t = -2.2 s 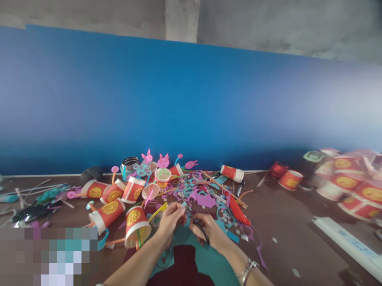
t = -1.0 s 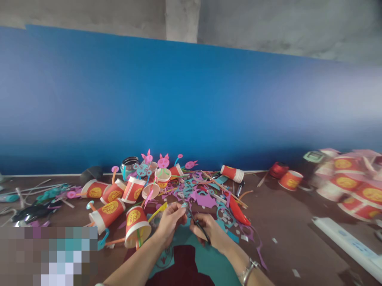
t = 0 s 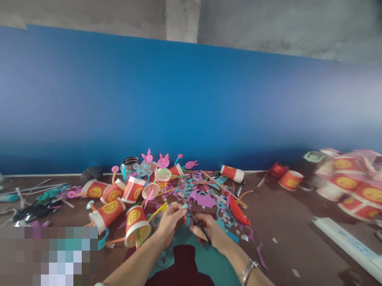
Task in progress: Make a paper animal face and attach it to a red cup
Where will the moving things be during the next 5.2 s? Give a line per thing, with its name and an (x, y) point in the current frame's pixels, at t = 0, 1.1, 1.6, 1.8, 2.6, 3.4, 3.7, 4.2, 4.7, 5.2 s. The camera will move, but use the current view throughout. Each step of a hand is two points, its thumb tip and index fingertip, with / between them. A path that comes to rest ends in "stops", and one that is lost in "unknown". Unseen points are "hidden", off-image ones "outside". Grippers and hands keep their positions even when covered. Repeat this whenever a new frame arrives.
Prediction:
black-handled scissors: (199, 225) (199, 225) (199, 225) (199, 225) (200, 225) (201, 224) (203, 218) (202, 219) (203, 220) (206, 213)
small teal paper cutout: (186, 207) (185, 208) (185, 208) (185, 208) (185, 209) (187, 212) (186, 213) (186, 214) (186, 222) (186, 232)
left hand: (188, 209)/(183, 214) (188, 209)/(184, 213) (188, 209)/(184, 213) (188, 209)/(184, 213) (189, 210)/(184, 214) (188, 214)/(183, 219) (186, 219)/(182, 227) (185, 218)/(186, 210) (191, 216)/(191, 217) (189, 207)/(186, 211)
right hand: (189, 227)/(191, 230) (189, 226)/(193, 229) (188, 228)/(192, 230) (188, 228)/(193, 229) (188, 228)/(192, 230) (191, 226)/(195, 229) (193, 218)/(197, 223) (192, 217)/(194, 220) (195, 216)/(195, 219) (196, 213)/(198, 211)

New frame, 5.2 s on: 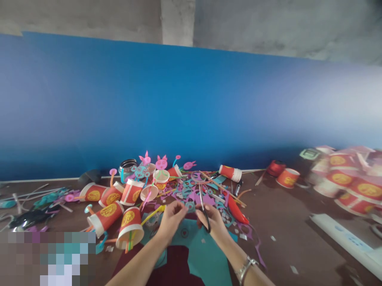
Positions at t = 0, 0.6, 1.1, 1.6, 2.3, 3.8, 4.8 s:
black-handled scissors: (204, 213) (198, 224) (198, 222) stops
right hand: (194, 213)/(197, 212) (187, 222)/(189, 223) (187, 220)/(190, 223) stops

